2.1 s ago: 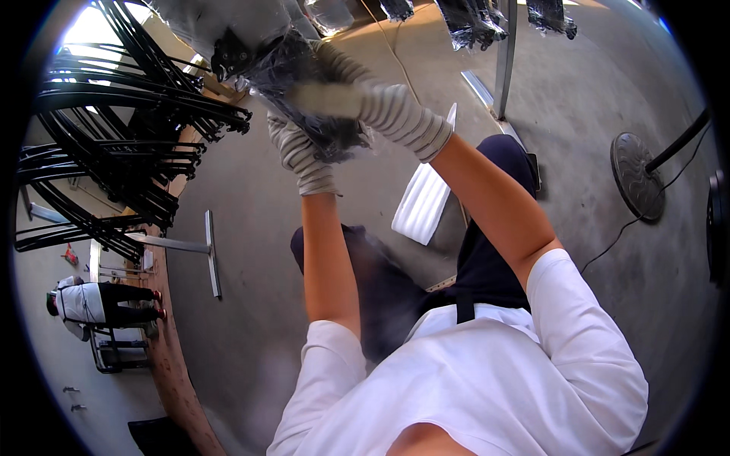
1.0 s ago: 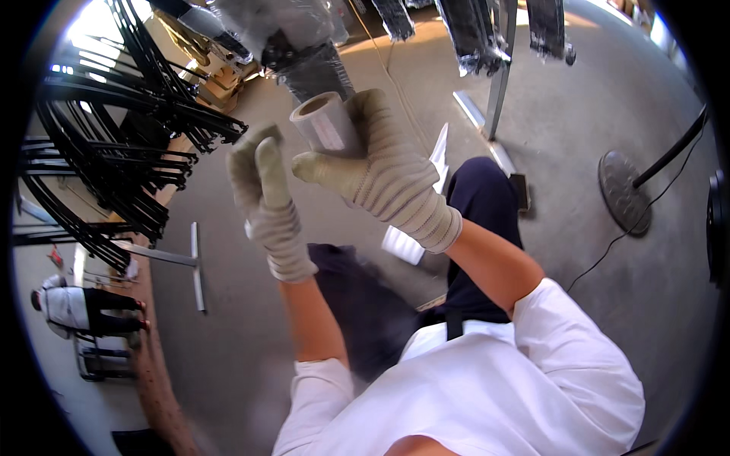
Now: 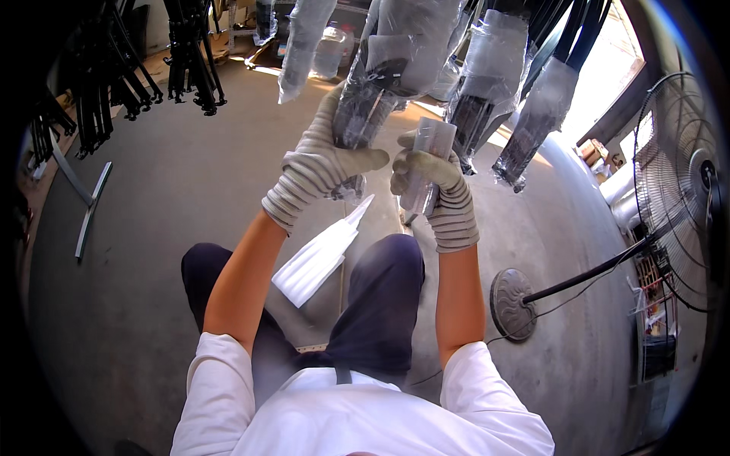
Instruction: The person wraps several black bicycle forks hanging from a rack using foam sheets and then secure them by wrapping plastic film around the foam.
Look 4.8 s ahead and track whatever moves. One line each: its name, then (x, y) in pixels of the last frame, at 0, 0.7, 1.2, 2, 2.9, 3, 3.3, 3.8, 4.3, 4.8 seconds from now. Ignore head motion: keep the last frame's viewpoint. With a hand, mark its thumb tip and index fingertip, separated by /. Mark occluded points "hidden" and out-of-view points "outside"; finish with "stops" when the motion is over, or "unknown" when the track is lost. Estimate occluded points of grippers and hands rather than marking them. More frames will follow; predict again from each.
roll of clear plastic film: (427, 166) (433, 174) (438, 154) hidden (368, 135) (365, 128) (358, 150) (345, 174) (356, 222) (365, 230)
foam-wrapped bundle of black forks: (394, 63) (398, 61) (403, 61) (365, 58) (323, 42) (324, 39) (312, 51) (312, 56) (313, 50) (337, 14)
left hand: (382, 132)/(363, 97) (340, 83)/(384, 92) (364, 96)/(378, 99) (313, 127)/(338, 117) (266, 92)/(306, 92) (266, 92)/(306, 92) (254, 106)/(300, 107) (273, 122)/(298, 119) (292, 123)/(315, 121) (276, 174)/(301, 183)
right hand: (416, 154)/(405, 142) (411, 160)/(408, 143) (464, 137)/(427, 119) (356, 50)/(349, 48) (385, 126)/(359, 100) (383, 119)/(359, 97) (364, 138)/(348, 125) (364, 156)/(348, 153) (358, 220)/(345, 199) (363, 233)/(353, 214)

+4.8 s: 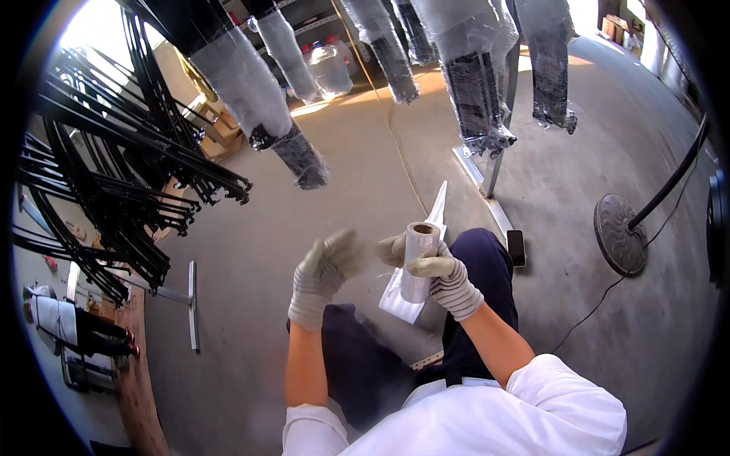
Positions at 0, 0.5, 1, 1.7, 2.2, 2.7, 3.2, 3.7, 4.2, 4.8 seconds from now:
roll of clear plastic film: (419, 262) (408, 261) (360, 259) (304, 208) (380, 275) (378, 290) (371, 296) (380, 292) stops
small wooden stool: (428, 361) (428, 361) (428, 361) (428, 361) (428, 361) (428, 361) (428, 361) (428, 361) (444, 339) hidden
left hand: (318, 239)/(348, 232) (347, 231)/(360, 227) (326, 216)/(329, 205) (322, 224)/(326, 216) (306, 243)/(316, 239) (309, 288)/(315, 288) (369, 307)/(369, 305) (369, 318)/(374, 317) (431, 374)/(430, 377) (371, 374)/(375, 371)
right hand: (416, 268)/(402, 250) (407, 262)/(390, 245) (353, 265)/(350, 245) (303, 236)/(303, 201) (373, 262)/(367, 262) (375, 281)/(374, 263) (372, 296)/(374, 283) (381, 292)/(381, 283) (401, 362)/(411, 360) (367, 372)/(372, 370)

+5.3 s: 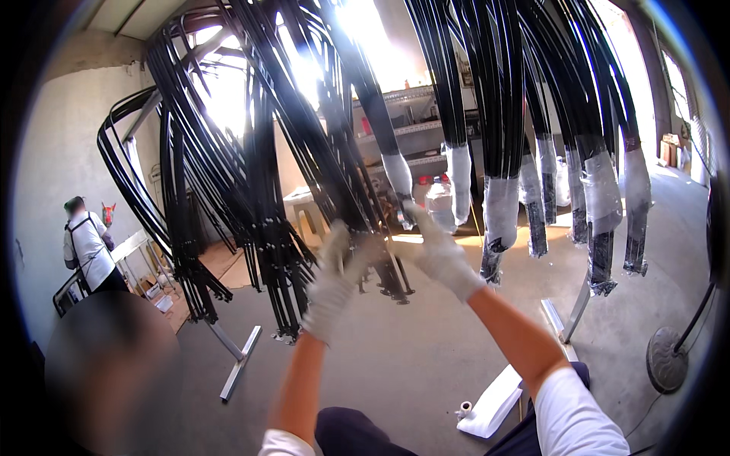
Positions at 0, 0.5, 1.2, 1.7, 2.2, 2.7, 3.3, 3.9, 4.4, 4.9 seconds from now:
bundle of bare black forks: (342, 199) (330, 164) (470, 190) (427, 232) (427, 229) (424, 236) (439, 231) (433, 235) (451, 234) (459, 251)
left hand: (364, 263)/(342, 234) (317, 139)/(309, 140) (413, 76)/(413, 72) (391, 206)/(407, 205) (404, 260)/(399, 239) (392, 248)/(397, 236) (405, 253)/(408, 242) (404, 254)/(404, 244) (414, 249)/(413, 242) (426, 251)/(431, 244)
right hand: (396, 251)/(414, 215) (347, 201)/(345, 175) (468, 141)/(448, 138) (446, 210)/(433, 207) (455, 262)/(452, 247) (454, 276)/(455, 255) (458, 268)/(473, 246) (468, 258)/(473, 239) (467, 243)/(447, 243) (465, 245)/(449, 248)

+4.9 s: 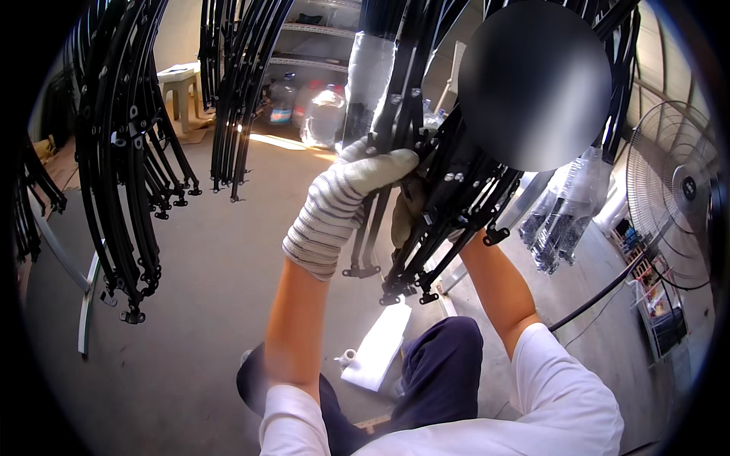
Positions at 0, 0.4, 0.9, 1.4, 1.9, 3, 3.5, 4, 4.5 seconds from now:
bundle of bare black forks: (445, 171) (475, 178) (457, 178) (461, 155) (454, 155) (385, 149) (341, 218) (323, 187) (323, 187)
white foam sheets: (379, 345) (379, 345) (379, 345) (379, 345) (379, 345) (379, 345) (379, 345) (379, 342) (422, 313)
left hand: (410, 154)/(415, 146) (420, 148)/(433, 142) (416, 158)/(421, 144) (387, 154)/(397, 145) (405, 144)/(404, 140) (338, 135)/(342, 126) (320, 181)/(326, 164) (327, 296)/(330, 292) (350, 307)/(351, 293)
right hand: (442, 165)/(413, 162) (448, 180)/(419, 178) (451, 183)/(411, 195) (454, 183)/(426, 203) (431, 173)/(396, 173) (421, 146)/(404, 137) (408, 225)/(383, 217) (378, 355)/(378, 361) (424, 297)/(416, 294)

